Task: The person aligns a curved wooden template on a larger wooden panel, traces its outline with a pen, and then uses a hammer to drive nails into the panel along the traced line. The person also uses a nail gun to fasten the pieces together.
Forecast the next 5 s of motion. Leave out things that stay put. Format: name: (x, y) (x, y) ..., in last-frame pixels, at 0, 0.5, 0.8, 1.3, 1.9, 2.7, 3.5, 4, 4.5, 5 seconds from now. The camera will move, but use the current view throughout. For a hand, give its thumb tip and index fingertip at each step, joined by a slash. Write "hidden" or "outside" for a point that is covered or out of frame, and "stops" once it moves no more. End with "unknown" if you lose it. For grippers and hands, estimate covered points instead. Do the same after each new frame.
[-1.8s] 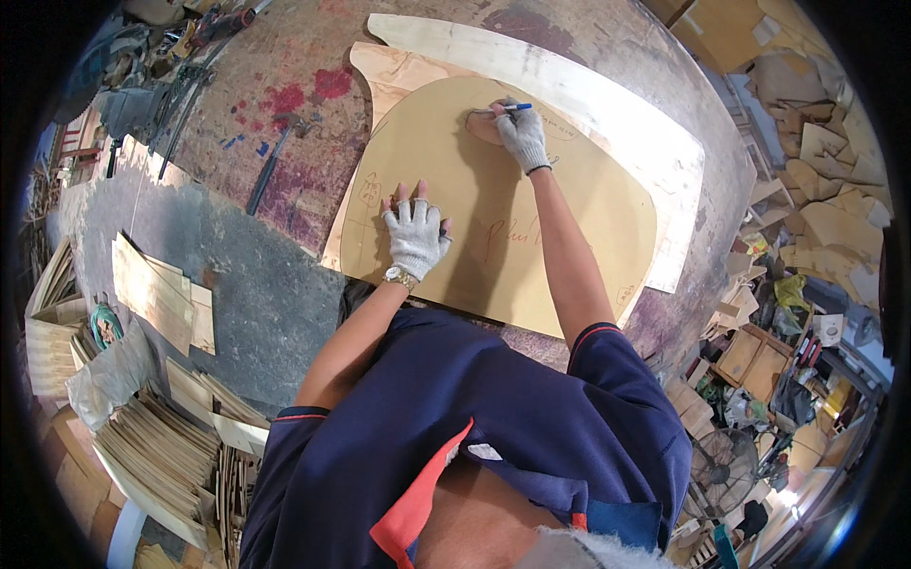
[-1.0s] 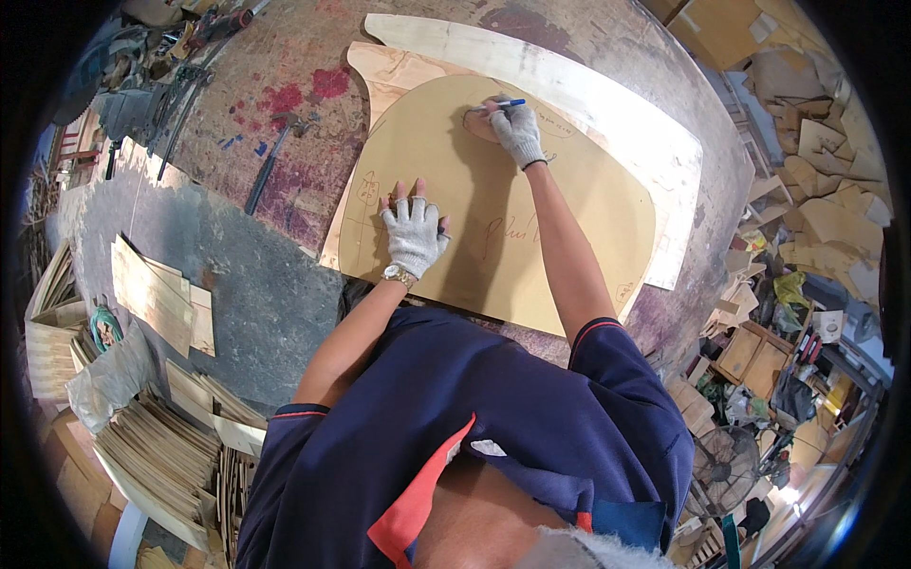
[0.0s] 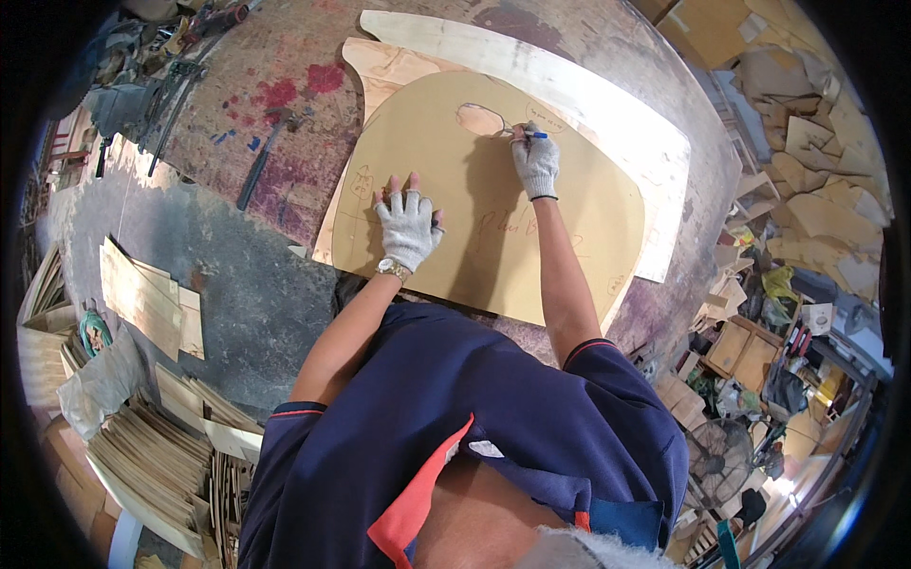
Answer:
tan curved template with oval hole: (488, 199) (489, 198) (489, 199) (489, 200) (492, 201) (500, 207) (497, 202) (497, 202) (502, 201) (511, 208)
blue pen: (530, 134) (497, 118) (486, 115) (510, 123) (530, 121) (552, 133) (522, 95) (520, 95) (548, 118) (598, 162)
left hand: (437, 215)/(421, 205) (438, 214)/(421, 206) (438, 214)/(420, 207) (437, 215)/(420, 207) (436, 215)/(418, 208) (507, 130)/(495, 114) (498, 149)/(492, 109) (499, 151)/(491, 112) (501, 137)/(491, 120) (502, 130)/(488, 118)
right hand: (515, 128)/(518, 133) (480, 115)/(481, 115) (469, 114)/(470, 114) (492, 127)/(493, 130) (515, 123)/(515, 128) (551, 123)/(543, 123) (510, 88)/(506, 96) (507, 89)/(506, 95) (537, 109)/(534, 115) (589, 152)/(584, 155)

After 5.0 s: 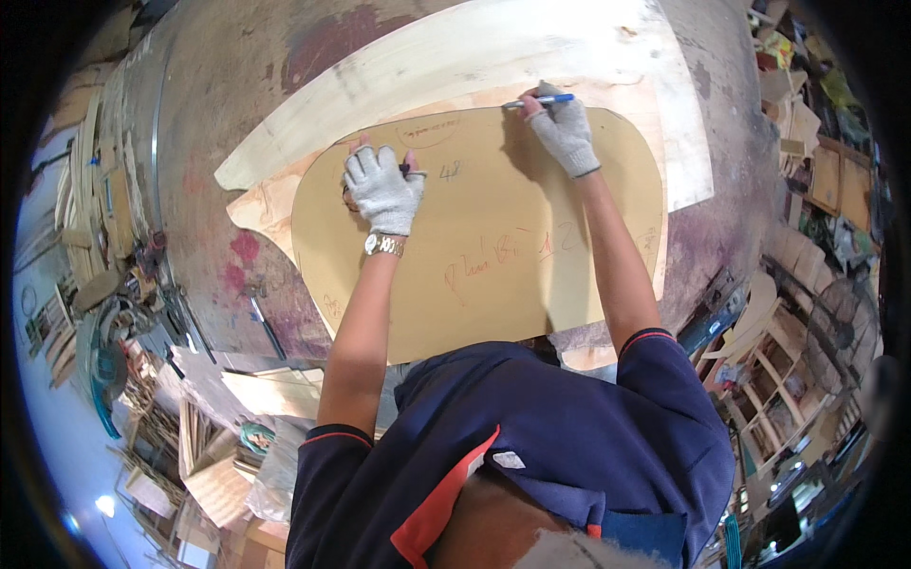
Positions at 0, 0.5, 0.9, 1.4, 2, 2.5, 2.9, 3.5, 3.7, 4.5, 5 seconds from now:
tan curved template with oval hole: (477, 228) (524, 230) (533, 233) (560, 235) (575, 235) (590, 256) (594, 263) (572, 265) (587, 279) (567, 264) (573, 297)
blue pen: (544, 100) (548, 97) (616, 110) (617, 110) (637, 128) (651, 167) (657, 195) (638, 176) (624, 163) (617, 166) (637, 261)
left hand: (410, 155)/(387, 158) (539, 170)/(521, 151) (539, 166)/(521, 152) (590, 174)/(586, 152) (601, 179)/(587, 151) (602, 177)/(584, 150) (600, 174)/(582, 148) (593, 173)/(579, 154) (590, 216)/(589, 189) (583, 212)/(578, 186) (614, 240)/(599, 208)
right hand: (522, 99)/(522, 102) (529, 100)/(528, 99) (599, 105)/(597, 105) (605, 103)/(600, 100) (628, 119)/(620, 118) (644, 154)/(639, 152) (653, 181)/(650, 178) (639, 170)/(636, 165) (625, 159)/(626, 151) (613, 166)/(612, 165) (633, 249)/(633, 244)

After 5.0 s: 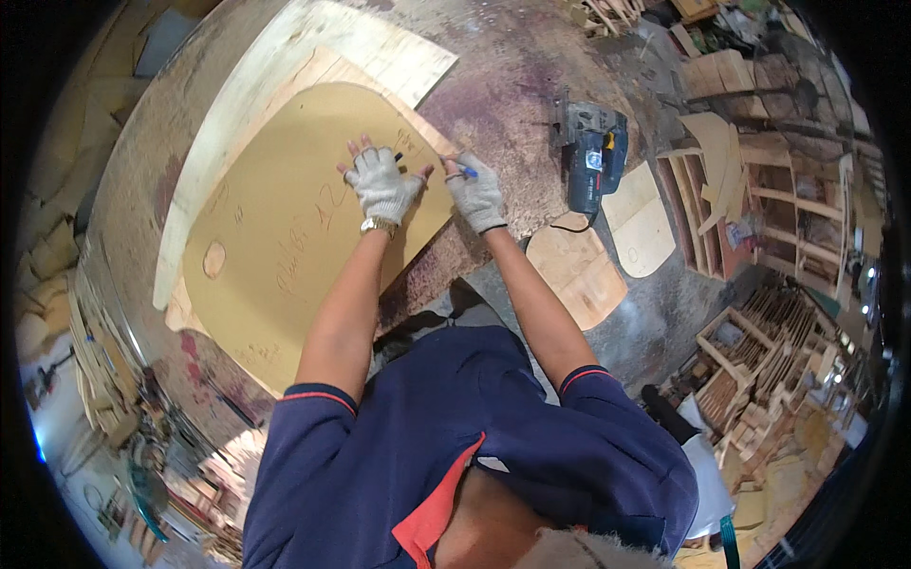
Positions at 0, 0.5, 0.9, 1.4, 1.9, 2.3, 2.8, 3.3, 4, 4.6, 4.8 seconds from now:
tan curved template with oval hole: (306, 228) (308, 238) (314, 241) (313, 239) (316, 236) (301, 252) (209, 280) (111, 339) (132, 339) stops
blue pen: (464, 169) (471, 161) (488, 174) (499, 193) (493, 160) (470, 159) (459, 229) (458, 285) (324, 257) (253, 332) (281, 319)
left hand: (424, 170)/(386, 157) (455, 189)/(424, 166) (462, 195)/(426, 161) (465, 196)/(424, 157) (420, 211)/(407, 215) (344, 330)/(361, 327) (186, 326)/(198, 324) (118, 389)/(112, 378) (223, 343)/(219, 331) (281, 353)/(282, 347) (298, 352)/(300, 356)
right hand: (447, 162)/(447, 160) (455, 162)/(455, 158) (473, 178)/(472, 172) (484, 196)/(486, 191) (485, 174)/(486, 166) (466, 171)/(465, 171) (453, 238)/(463, 247) (449, 289)/(461, 299) (314, 264)/(329, 268) (245, 339)/(260, 340) (270, 331)/(285, 334)

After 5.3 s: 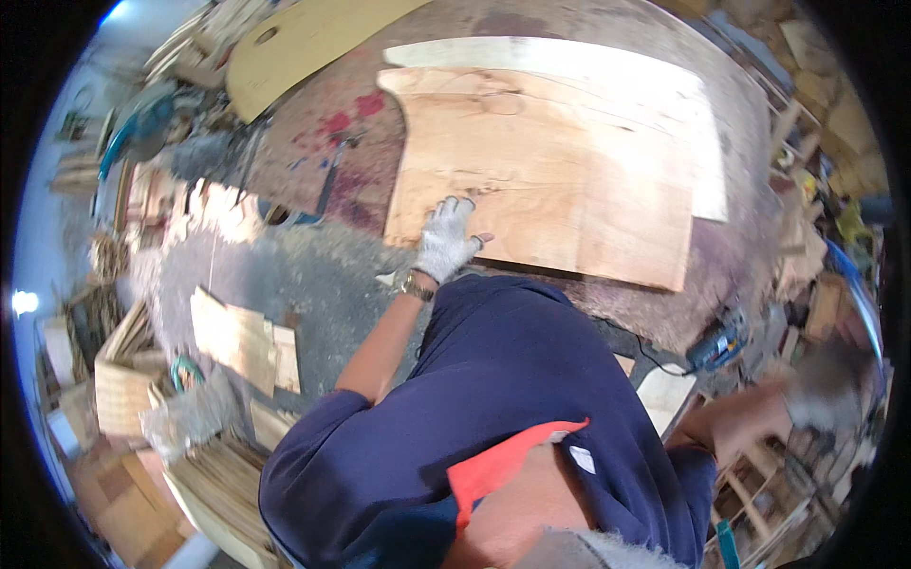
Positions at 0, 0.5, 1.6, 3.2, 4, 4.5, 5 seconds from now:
knotty plywood panel: (541, 171) (541, 173) (581, 164) (563, 130) (548, 187) (537, 176) (532, 179)
whitish curved wooden panel: (591, 68) (591, 68) (591, 68) (419, 93) (394, 140) (691, 193) (692, 200)
left hand: (486, 239)/(468, 199) (411, 252)/(403, 220) (449, 194)/(432, 202) (414, 154)/(387, 160) (404, 207)/(391, 198) (392, 203)/(382, 197) (380, 206)/(376, 196)
right hand: (811, 259)/(800, 251) (826, 272)/(823, 261) (710, 229)/(721, 241) (700, 209)/(710, 226) (683, 252)/(692, 258) (676, 240)/(677, 252) (670, 244)/(670, 249)

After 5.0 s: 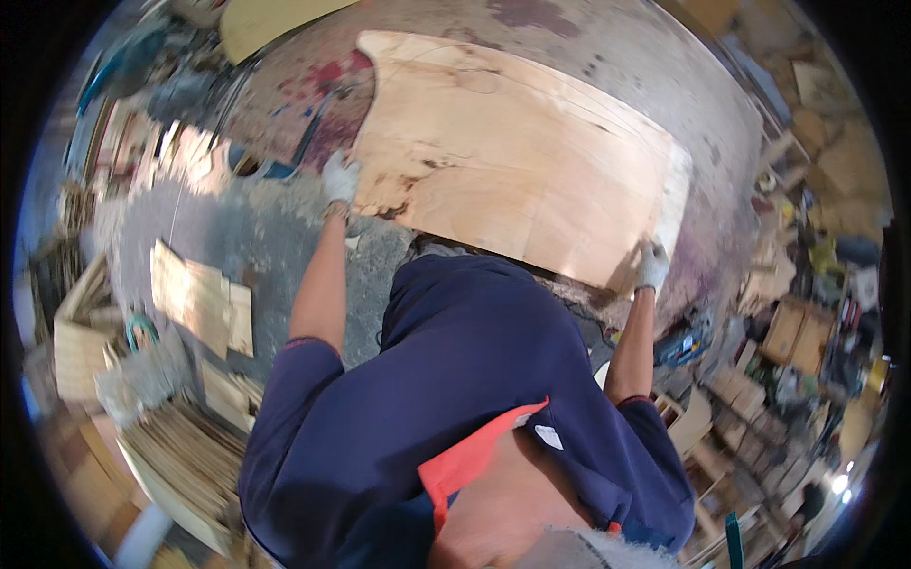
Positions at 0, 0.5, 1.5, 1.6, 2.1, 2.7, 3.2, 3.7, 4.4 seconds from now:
knotty plywood panel: (512, 156) (528, 171) (544, 173) (545, 172) (538, 168) (541, 168) (508, 158) (516, 154) (518, 155)
whitish curved wooden panel: (675, 199) (673, 221) (672, 230) (675, 230) (673, 234) (670, 234) (674, 189) stops
left hand: (356, 163)/(353, 153) (334, 211)/(336, 174) (320, 210)/(329, 185) (320, 211)/(330, 185) (323, 212)/(330, 186) (319, 211)/(325, 191) (368, 118)/(357, 119) (382, 108)/(376, 106) (383, 108)/(378, 104)
right hand: (644, 239)/(643, 244) (637, 258)/(638, 258) (617, 302)/(623, 270) (616, 300)/(622, 270) (617, 295)/(621, 269) (618, 296)/(618, 277) (634, 251)/(655, 242) (634, 240)/(656, 234) (635, 243)/(653, 235)

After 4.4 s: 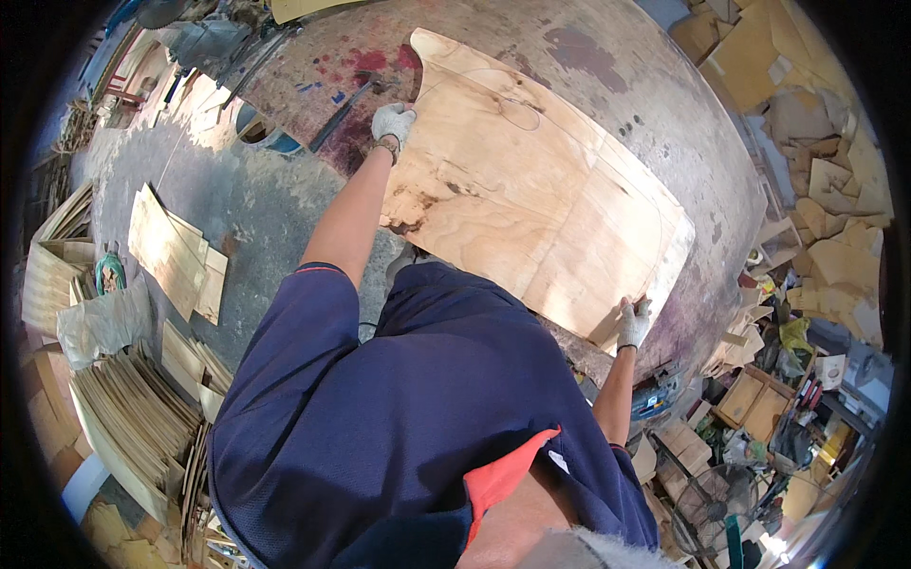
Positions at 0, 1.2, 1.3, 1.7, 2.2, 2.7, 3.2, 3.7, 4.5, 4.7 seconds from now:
knotty plywood panel: (534, 192) (536, 196) (536, 198) (557, 202) (552, 203) (534, 188) (541, 195) (532, 186) stops
whitish curved wooden panel: (675, 267) (656, 302) stops
left hand: (416, 112)/(411, 107) (468, 171)/(463, 145) (472, 174)/(466, 147) (477, 179)/(472, 152) (476, 178)/(471, 151) (407, 211)/(411, 170) (350, 189)/(368, 172) (372, 205)/(366, 195) (361, 158)/(361, 150) (358, 157)/(358, 150)
right hand: (623, 300)/(641, 295) (526, 232)/(570, 203) (520, 238)/(570, 205) (529, 249)/(579, 207) (527, 244)/(577, 206) (493, 256)/(532, 236) (466, 336)/(488, 336) (422, 405)/(425, 408) (321, 395)/(323, 399) (299, 383)/(300, 387)

